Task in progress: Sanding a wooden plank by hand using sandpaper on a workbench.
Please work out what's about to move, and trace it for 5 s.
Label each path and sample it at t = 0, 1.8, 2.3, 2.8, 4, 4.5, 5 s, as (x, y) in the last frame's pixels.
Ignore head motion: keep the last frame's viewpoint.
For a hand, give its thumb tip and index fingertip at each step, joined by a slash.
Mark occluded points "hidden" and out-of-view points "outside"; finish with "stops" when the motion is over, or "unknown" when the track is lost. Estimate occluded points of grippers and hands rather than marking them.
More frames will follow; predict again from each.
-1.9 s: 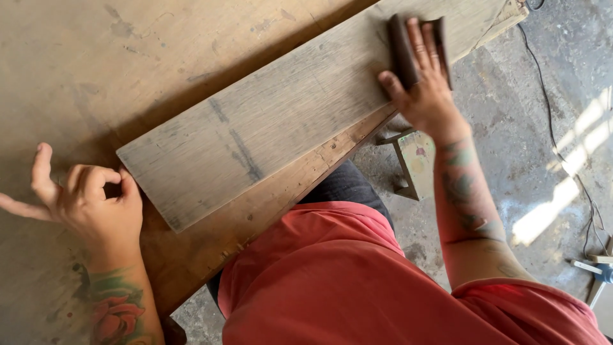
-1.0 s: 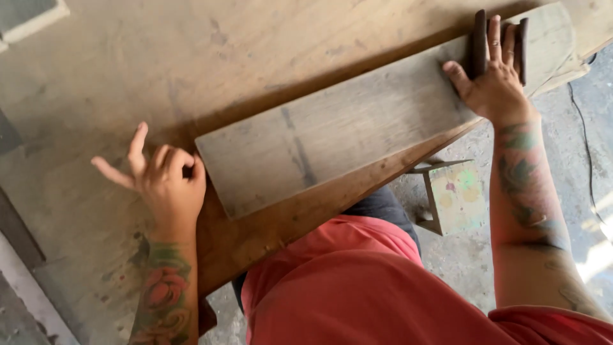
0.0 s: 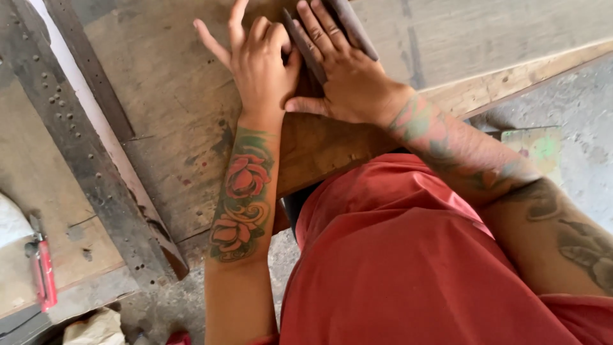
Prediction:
folded dark brown sandpaper: (330, 34) outside outside outside outside outside outside
left hand: (279, 43)/(282, 55) (295, 43)/(283, 16) (289, 41)/(280, 16) (312, 33)/(309, 6) (323, 46)/(303, 24) (334, 42)/(308, 25) (333, 41)/(312, 19)
right hand: (282, 109)/(292, 21) outside unknown

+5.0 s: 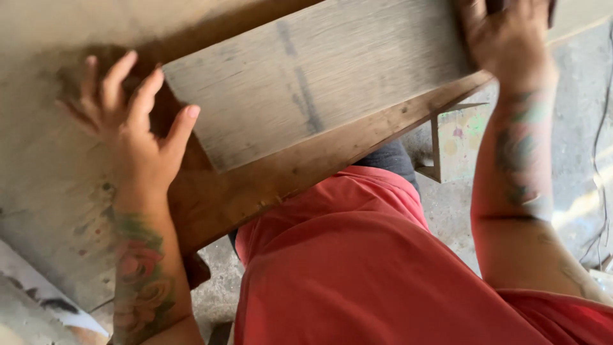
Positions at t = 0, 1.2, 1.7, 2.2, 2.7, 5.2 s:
folded dark brown sandpaper: (508, 6) hidden (215, 101) (427, 60) (230, 143) (497, 7)
left hand: (198, 102)/(169, 79) (143, 97)/(152, 72) (150, 102)/(164, 75) (148, 97)/(161, 77) (161, 101)/(171, 81) (192, 108)/(164, 80)

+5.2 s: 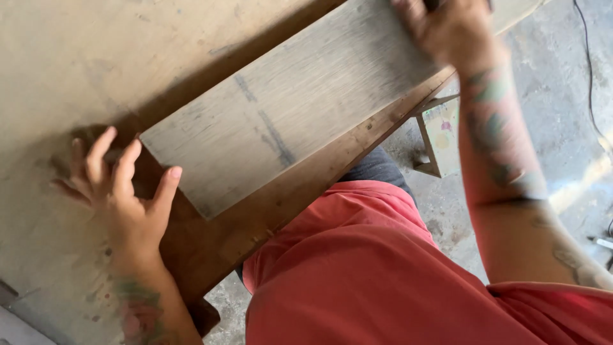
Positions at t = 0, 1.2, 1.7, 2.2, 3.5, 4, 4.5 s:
long wooden plank: (350, 65) (350, 65) (350, 65) (350, 65) (350, 65) (356, 56) (381, 36)
folded dark brown sandpaper: (443, 4) (384, 28) (389, 40) (394, 51) hidden hidden hidden
left hand: (176, 166)/(146, 146) (168, 170)/(140, 144) (164, 166)/(139, 141) (148, 161)/(135, 129) (151, 161)/(144, 147) (179, 149)/(153, 138) (160, 151)/(116, 131)
right hand: (401, 21)/outside (355, 45)/(357, 17) unknown

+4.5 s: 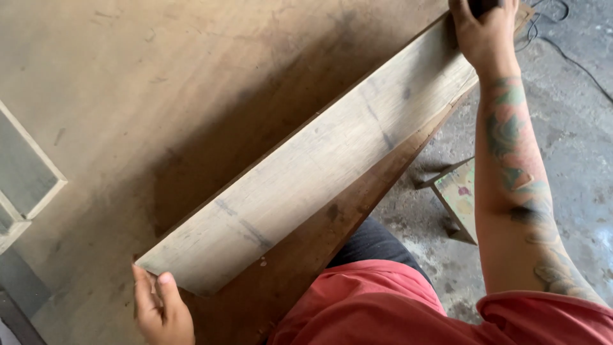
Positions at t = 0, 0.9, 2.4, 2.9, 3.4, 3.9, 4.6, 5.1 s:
long wooden plank: (321, 161) (346, 176) (324, 193) stops
folded dark brown sandpaper: hidden (557, 70) (475, 61) (426, 95) (334, 164) (234, 240) (264, 211) (374, 134)
left hand: (164, 276)/(137, 264) (222, 321)/(207, 307) (240, 320)/(182, 265) (239, 325)/(180, 268) (236, 333)/(178, 275) (239, 330)/(186, 277) (230, 329)/(188, 272) (224, 311)/(183, 271)

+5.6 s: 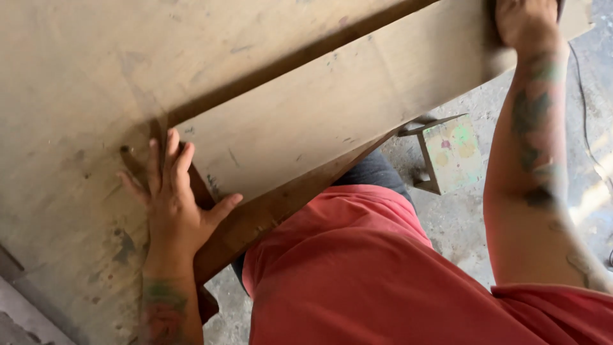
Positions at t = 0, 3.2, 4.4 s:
folded dark brown sandpaper: (532, 8) (474, 21) (460, 41)
left hand: (240, 196)/(191, 144) (237, 174)/(207, 152) (221, 177)/(188, 148)
right hand: (516, 3)/(518, 10) (432, 15)/outside (434, 41)/(430, 27)

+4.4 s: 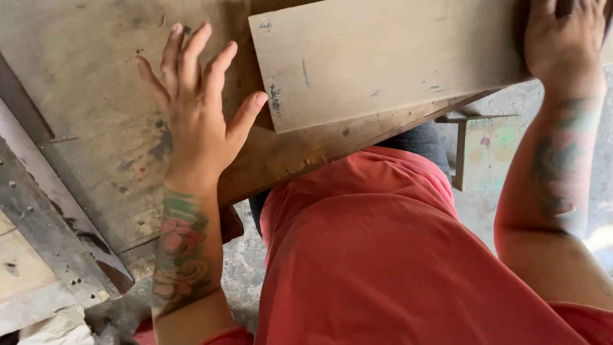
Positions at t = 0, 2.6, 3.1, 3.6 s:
long wooden plank: (484, 38) (492, 21) (513, 27) (513, 27)
folded dark brown sandpaper: (567, 10) hidden outside (363, 22)
left hand: (265, 91)/(236, 50) (342, 89)/(312, 22) (326, 101)/(294, 33) (278, 75)/(251, 29)

